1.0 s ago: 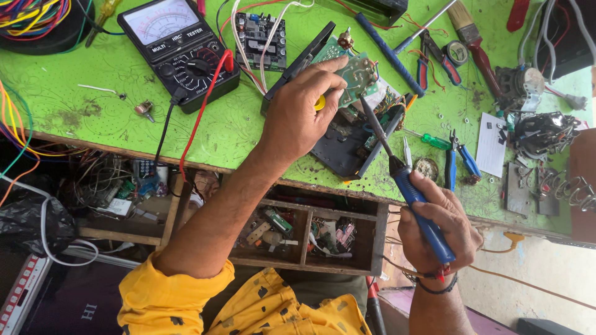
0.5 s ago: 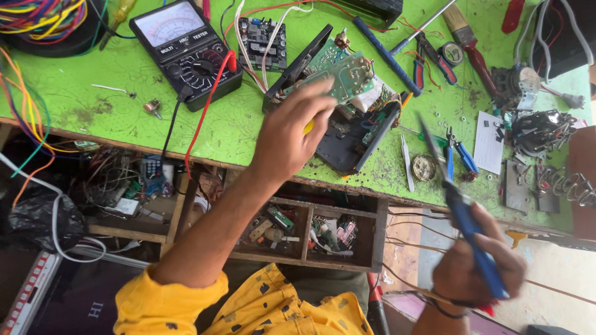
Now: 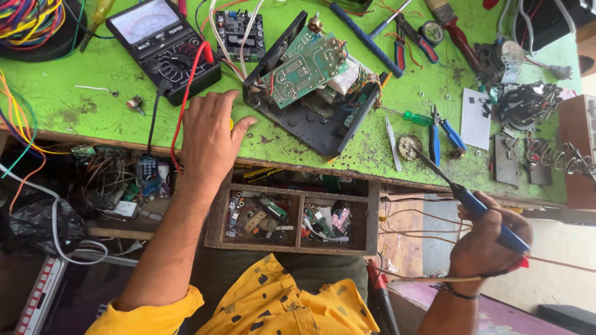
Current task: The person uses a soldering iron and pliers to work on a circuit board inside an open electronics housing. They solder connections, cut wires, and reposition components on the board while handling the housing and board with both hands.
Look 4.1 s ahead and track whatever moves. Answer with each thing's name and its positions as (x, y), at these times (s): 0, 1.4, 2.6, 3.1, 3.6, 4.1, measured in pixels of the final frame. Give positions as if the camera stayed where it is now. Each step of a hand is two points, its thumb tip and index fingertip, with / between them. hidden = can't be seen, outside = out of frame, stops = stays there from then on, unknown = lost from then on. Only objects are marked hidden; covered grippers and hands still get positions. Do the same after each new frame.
blue-handled soldering iron: (473, 203) (419, 149) (398, 158) (394, 138) (388, 132) (387, 131)
green circuit board: (308, 71) (324, 47) (319, 77) (315, 62) stops
left hand: (256, 122)/(236, 94) (326, 70)/(309, 18) (325, 76)/(340, 44) (316, 52)/(340, 19) stops
right hand: (498, 213)/(499, 211) (418, 169)/(448, 164) (395, 174)/(418, 173) (391, 155)/(417, 155) (386, 147)/(409, 146) (386, 147)/(408, 146)

